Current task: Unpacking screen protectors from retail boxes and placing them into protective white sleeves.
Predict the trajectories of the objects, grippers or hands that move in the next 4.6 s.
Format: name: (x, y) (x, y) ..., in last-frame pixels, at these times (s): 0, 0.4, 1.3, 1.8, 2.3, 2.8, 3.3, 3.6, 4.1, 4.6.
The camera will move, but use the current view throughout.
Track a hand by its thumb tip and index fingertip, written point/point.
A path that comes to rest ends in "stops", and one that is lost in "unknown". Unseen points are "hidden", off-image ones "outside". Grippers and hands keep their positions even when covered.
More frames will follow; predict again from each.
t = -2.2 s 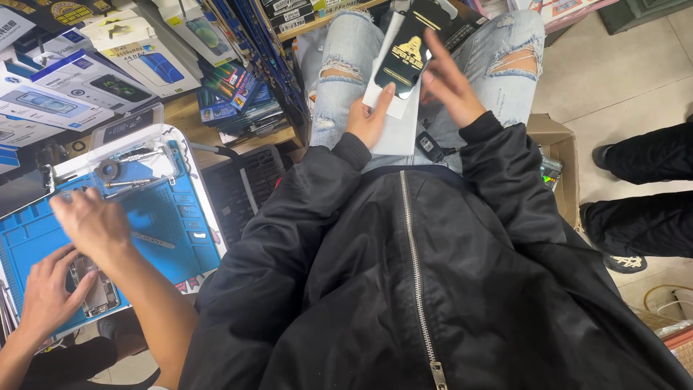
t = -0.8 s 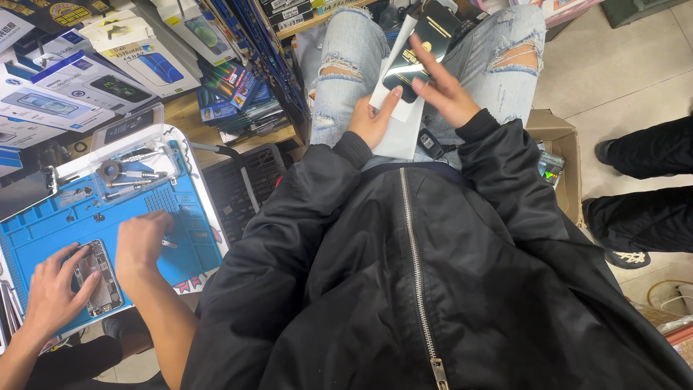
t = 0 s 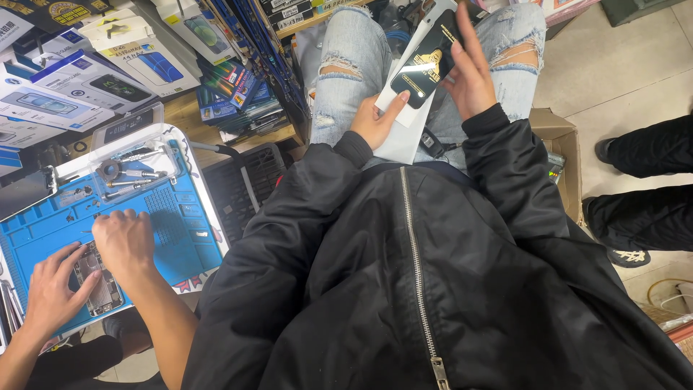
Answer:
black screen protector with gold logo: (427, 60) (420, 54) (424, 52) (444, 56) (432, 73) (478, 34) (453, 53) (444, 55) (434, 57) (416, 65)
white protective sleeve: (400, 92) (390, 83) (394, 78) (406, 86) (398, 116) (411, 114) (409, 118) stops
left hand: (406, 95)/(410, 107) (399, 89)/(405, 99) (400, 89)/(405, 97) (408, 93)/(413, 99) (399, 87)/(410, 91) (410, 98)/(415, 107) (408, 95)/(412, 103) (407, 94)/(412, 100) stops
right hand: (451, 46)/(458, 9) (417, 77)/(418, 34) (455, 42)/(483, 3) (450, 50)/(447, 42) (436, 64)/(444, 69) (489, 34)/(489, 33) (461, 46)/(463, 33) (445, 56)/(445, 44) (437, 58)/(451, 32) (425, 72)/(420, 57)

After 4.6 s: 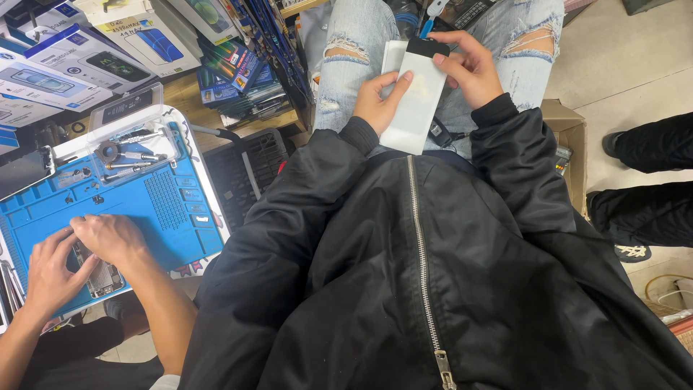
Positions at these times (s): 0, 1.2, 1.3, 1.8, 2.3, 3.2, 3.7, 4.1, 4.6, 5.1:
white protective sleeve: (414, 103) (575, 51) (608, 75) (525, 190) hidden hidden hidden hidden hidden hidden
white protective sleeve: (392, 57) (392, 57) (392, 57) (392, 57) (392, 57) (411, 87) (421, 73) (424, 77) (431, 78) (438, 91)
left hand: (410, 75)/(419, 84) (417, 82)/(422, 81) (418, 82)/(424, 81) (420, 81)/(426, 81) (412, 90)/(425, 83) (410, 87)/(407, 68) (412, 83)/(402, 54) (416, 86)/(412, 74) (417, 89)/(414, 83) (426, 97)/(423, 87)
right hand: (436, 57)/(431, 41) (606, 42)/(596, 30) (624, 78)/(616, 63) (528, 192)/(530, 190) (495, 162)/(500, 160) (424, 44)/(420, 34) (448, 35)/(447, 29) (445, 37)/(441, 35) (456, 34)/(445, 46) (464, 35)/(461, 37)

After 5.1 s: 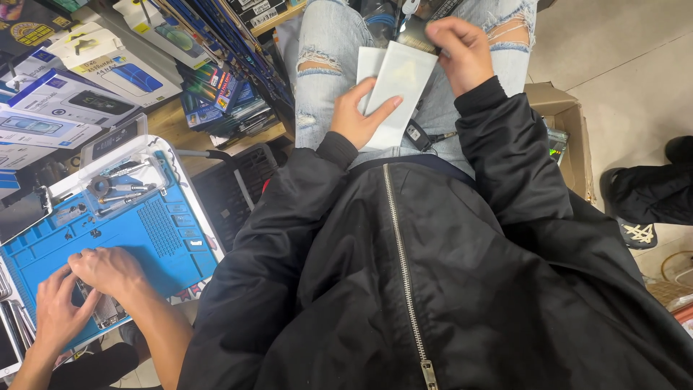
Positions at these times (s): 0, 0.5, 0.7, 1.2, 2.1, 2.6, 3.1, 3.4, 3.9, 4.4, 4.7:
black screen protector with gold logo: (418, 36) (439, 21) (468, 10) (409, 46) (384, 32) (406, 42) (401, 42) (410, 48) (390, 35) (394, 37) (398, 38)
white protective sleeve: (396, 95) (394, 95) (387, 89) (385, 111) (375, 98) (384, 109) (384, 110) (388, 114) (379, 103) (383, 106) (384, 108)
left hand: (398, 98)/(394, 88) (390, 93)/(390, 91) (382, 86)/(385, 80) (382, 85)/(390, 78) (367, 73)/(376, 77) (380, 84)/(385, 86) (379, 83)/(389, 82) (384, 87)/(393, 93) (371, 79)/(381, 83) (375, 81)/(383, 82) (377, 81)/(387, 78)
right hand: (431, 30)/(428, 32) (469, 4)/(471, 15) outside (425, 29)/outside (403, 52)/(373, 53) (415, 36)/(402, 8) (401, 57)/(373, 58) (442, 16)/outside (388, 78)/(363, 67) (389, 72)/(365, 63) (401, 52)/(374, 57)

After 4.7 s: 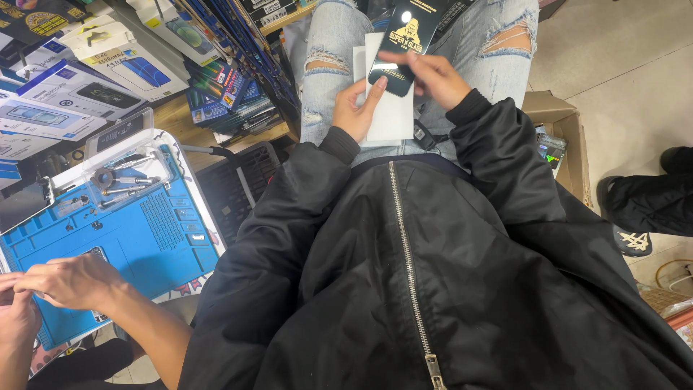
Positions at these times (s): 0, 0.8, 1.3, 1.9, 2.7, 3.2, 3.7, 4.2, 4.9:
black screen protector with gold logo: (406, 40) (391, 33) (412, 45) (389, 32) (399, 37) (405, 41) (414, 45) (418, 50) (400, 37)
left hand: (384, 81)/(393, 78) (373, 75)/(382, 81) (388, 83)/(396, 85) (372, 75)/(381, 76) (380, 78)/(386, 75) (384, 82)/(393, 79) (390, 86)/(399, 87) (394, 88)/(393, 101) (381, 80)/(389, 84)
right hand: (409, 53)/(382, 57) (397, 76)/(377, 60) (453, 19)/(445, 51) (407, 62)/(392, 37) (435, 33)/(413, 34) (404, 62)/(396, 26) (408, 65)/(388, 68) (442, 28)/outside (409, 69)/(382, 72)

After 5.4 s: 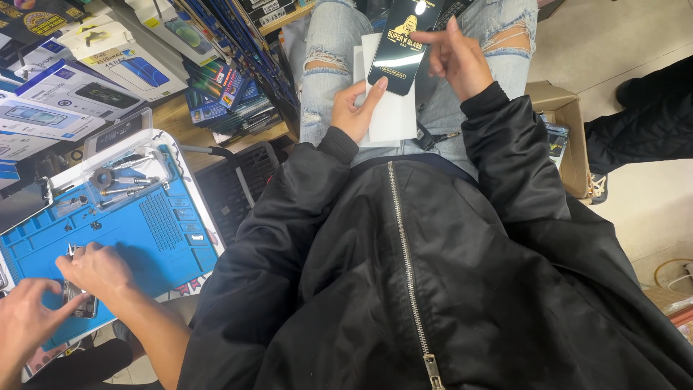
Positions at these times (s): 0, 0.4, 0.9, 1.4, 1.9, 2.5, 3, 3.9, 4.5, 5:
black screen protector with gold logo: (406, 40) (410, 39) (409, 36) (408, 39) (414, 43) (404, 37) (418, 47) (404, 64) (450, 15) (430, 30)
white protective sleeve: (391, 108) (393, 108) (392, 104) (393, 106) (393, 111) (391, 106) (395, 111) (393, 127) (397, 122) (395, 120)
left hand: (385, 82)/(374, 104) (388, 85)/(395, 89) (386, 82)/(392, 92) (397, 81)/(397, 85) (391, 88)/(399, 92) (389, 82)/(391, 90) (393, 89)/(388, 111) (387, 74)/(391, 76) (398, 87)/(398, 88) (395, 83)/(396, 88)
right hand: (452, 22)/(410, 36) (465, 12)/outside (436, 31)/(414, 11) (420, 47)/(404, 76) (419, 44)/(415, 4) (401, 79)/(380, 72) (444, 23)/outside (400, 61)/(404, 50) (454, 17)/(460, 13) (426, 32)/(430, 26)

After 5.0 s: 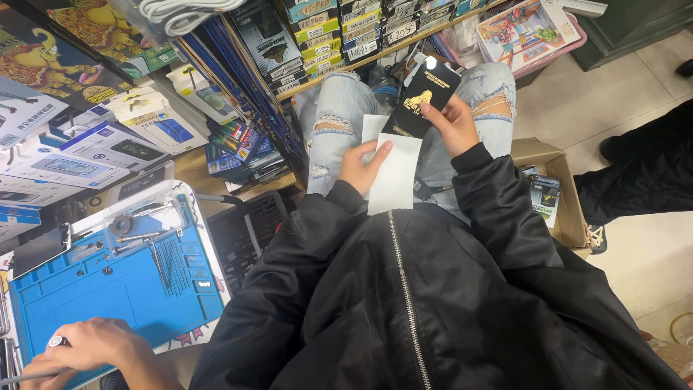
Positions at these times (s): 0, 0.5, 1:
black screen protector with gold logo: (422, 101) (407, 118) (401, 110)
right hand: (419, 102)/(422, 97) (405, 133)/(402, 119) (405, 123)/(411, 85)

